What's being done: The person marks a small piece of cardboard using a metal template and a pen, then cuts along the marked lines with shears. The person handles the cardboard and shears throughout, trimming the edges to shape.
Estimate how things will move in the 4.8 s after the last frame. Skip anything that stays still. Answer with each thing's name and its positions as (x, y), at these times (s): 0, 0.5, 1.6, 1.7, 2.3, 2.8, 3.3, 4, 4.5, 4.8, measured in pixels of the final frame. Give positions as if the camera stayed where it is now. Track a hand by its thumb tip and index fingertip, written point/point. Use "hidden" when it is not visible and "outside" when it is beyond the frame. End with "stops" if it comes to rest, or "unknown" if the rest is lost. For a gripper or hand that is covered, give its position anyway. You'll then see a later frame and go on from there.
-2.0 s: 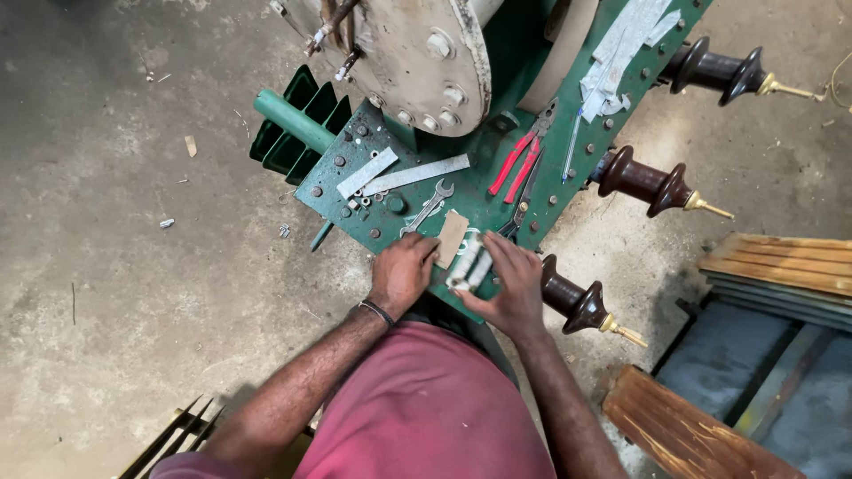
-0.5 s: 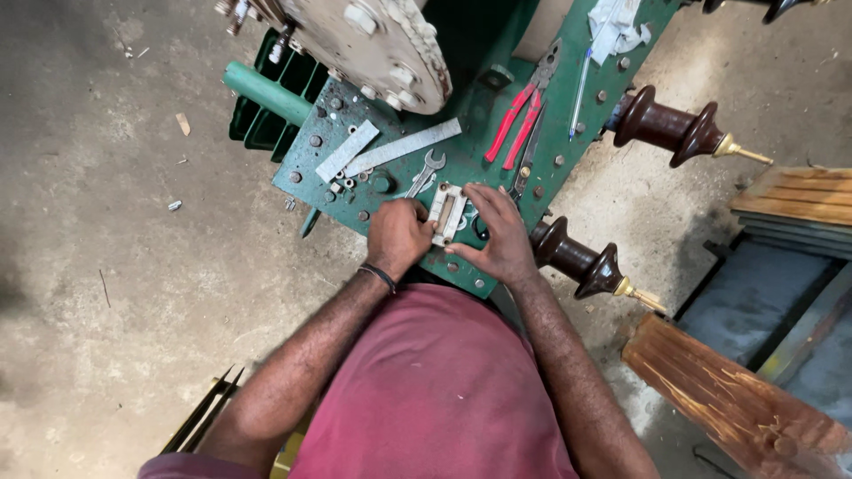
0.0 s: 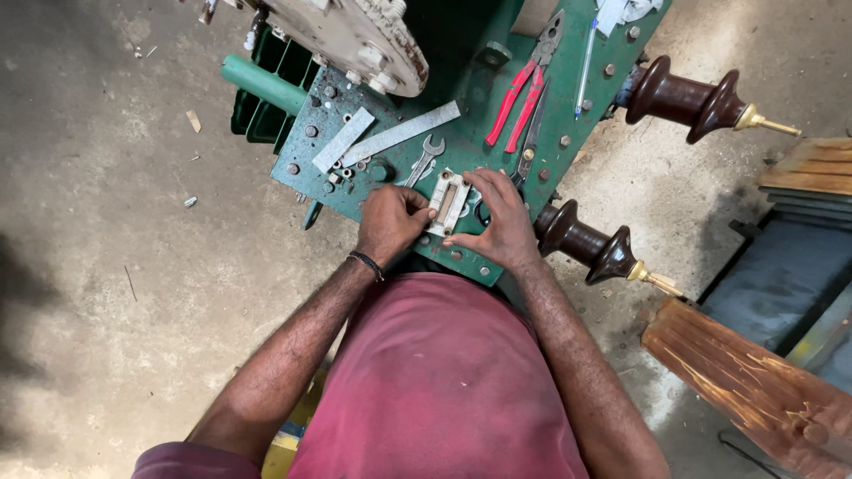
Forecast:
left hand: (433, 211)/(425, 210) (434, 212)/(424, 207) (432, 211)/(420, 201) (429, 212)/(420, 197) (422, 239)/(426, 209) (431, 235)/(423, 211) (429, 231)/(425, 217) (431, 213)/(428, 207) stops
right hand: (443, 248)/(463, 173) (443, 247)/(464, 172) (442, 242)/(466, 173) (439, 239)/(466, 173) (441, 233)/(463, 173) (483, 205)/(461, 178) (449, 240)/(463, 177) (446, 240)/(464, 179) stops

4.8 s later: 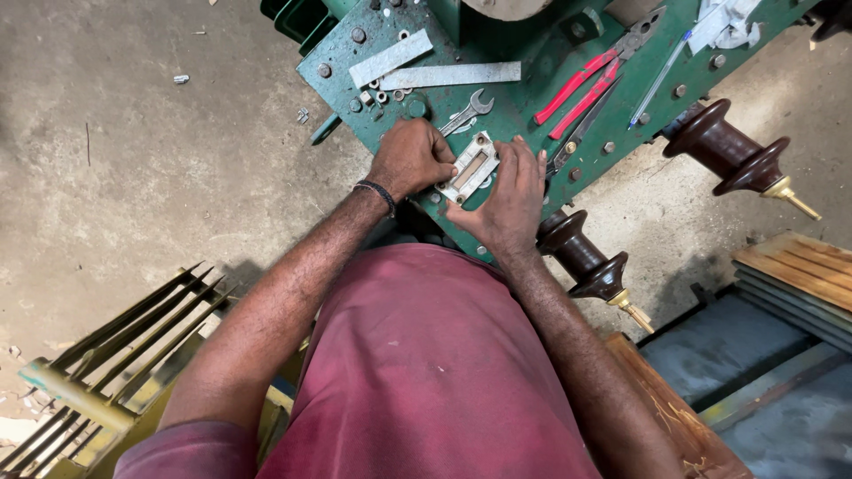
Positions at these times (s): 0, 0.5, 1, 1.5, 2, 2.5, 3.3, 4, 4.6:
left hand: (449, 174)/(446, 165) (453, 172)/(449, 165) (468, 197)/(457, 171) (469, 201)/(453, 168) stops
right hand: (447, 199)/(498, 144) (446, 210)/(500, 144) (463, 196)/(504, 144) (471, 210)/(516, 131) (475, 205)/(506, 138) (473, 203)/(499, 143) (493, 194)/(505, 148) (489, 177)/(500, 150) (658, 76)/(667, 86)

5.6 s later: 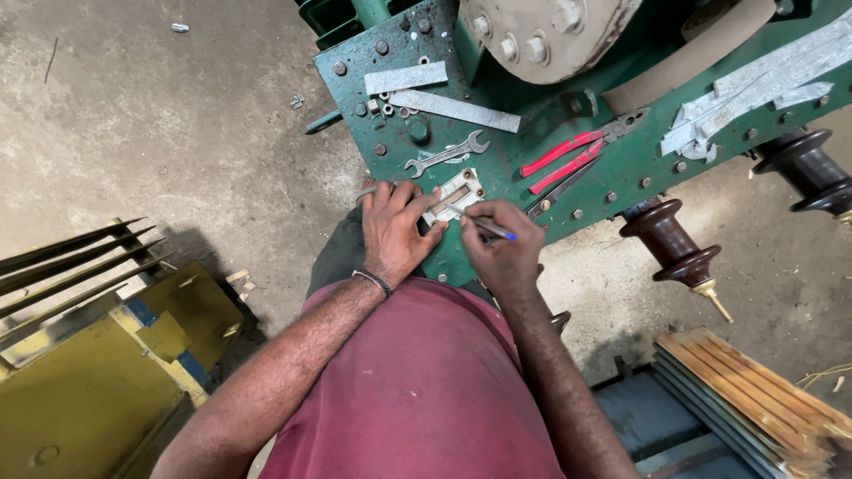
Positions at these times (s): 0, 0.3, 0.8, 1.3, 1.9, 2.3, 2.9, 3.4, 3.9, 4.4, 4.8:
blue ballpoint pen: (482, 224) (461, 225) (479, 220) (468, 200) (442, 196) (426, 216) (449, 219) (475, 204) (436, 187) (510, 185) (485, 177)
right hand: (467, 217)/(473, 211) (449, 222)/(453, 212) (462, 209)/(463, 205) (463, 196)/(468, 188) (453, 194)/(459, 183) (433, 213)/(436, 206) (443, 213)/(445, 209) (469, 198)/(469, 193) (447, 193)/(452, 181) (491, 181)/(497, 179) (470, 174)/(478, 172)

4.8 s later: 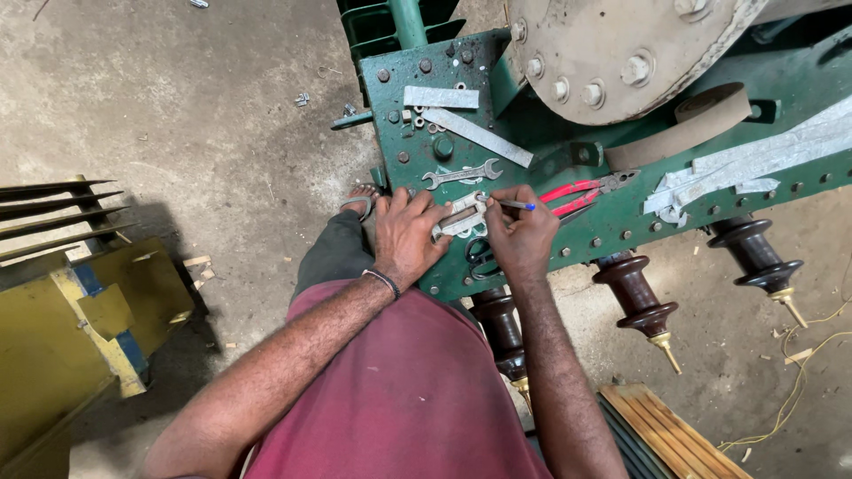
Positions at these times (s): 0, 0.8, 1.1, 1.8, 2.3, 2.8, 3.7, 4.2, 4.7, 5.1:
blue ballpoint pen: (511, 204) (511, 190) (477, 200) (517, 230) (512, 235) (506, 229) (545, 231) (487, 200) (465, 196) (467, 195)
right hand: (490, 199)/(497, 199) (488, 192)/(498, 188) (473, 202)/(478, 195) (499, 223)/(505, 221) (493, 221)/(499, 219) (490, 223)/(495, 219) (519, 217)/(518, 217) (483, 236)/(483, 187) (489, 226)/(473, 189) (488, 227)/(473, 189)

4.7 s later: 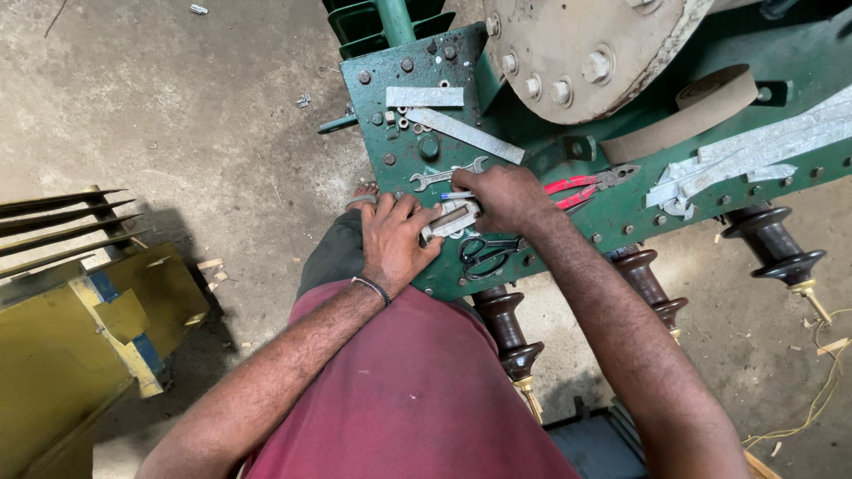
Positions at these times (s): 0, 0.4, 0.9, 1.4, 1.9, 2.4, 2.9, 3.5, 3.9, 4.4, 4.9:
slotted metal template: (451, 218) (452, 217) (451, 215) (451, 212) (450, 209) (449, 211) (450, 209) (454, 205) (461, 195) (455, 210) (456, 212)
blue ballpoint pen: (457, 196) (458, 194) (475, 185) (529, 251) (497, 244) (506, 237) (475, 233) (447, 228) (440, 220) (421, 265) (474, 246)
left hand: (438, 241)/(438, 209) (439, 242)/(438, 209) (440, 241)/(438, 207) (440, 237)/(437, 207) (439, 236)/(434, 205) (437, 235)/(435, 204) (435, 235)/(435, 203) (428, 231)/(433, 205) (426, 229)/(429, 210) (427, 229)/(433, 208) (437, 238)/(435, 204)
right hand: (482, 225)/(464, 188) (481, 225)/(464, 188) (486, 215)/(481, 182) (513, 225)/(504, 222) (486, 223)/(484, 214) (488, 210)/(483, 208) (458, 220)/(458, 213) (428, 221)/(431, 214) (422, 216)/(428, 210) (416, 243)/(416, 230) (456, 237)/(457, 234)

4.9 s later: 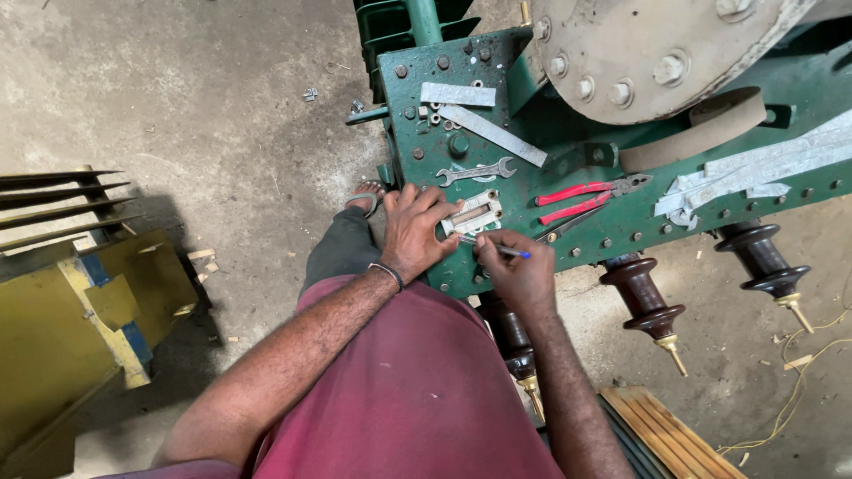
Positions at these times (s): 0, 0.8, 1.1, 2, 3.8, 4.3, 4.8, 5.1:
slotted metal template: (473, 214) (474, 209) (475, 207) (476, 209) (576, 170) stops
blue ballpoint pen: (499, 247) (468, 257) (477, 250) (452, 261) (587, 191) stops
right hand: (481, 238)/(481, 235) (456, 240)/(457, 231) (459, 237)/(459, 229) (447, 245)/(454, 246) (599, 223)/(584, 210) (588, 254)/(579, 244) (595, 270)/(572, 255) (692, 348)/(672, 327)

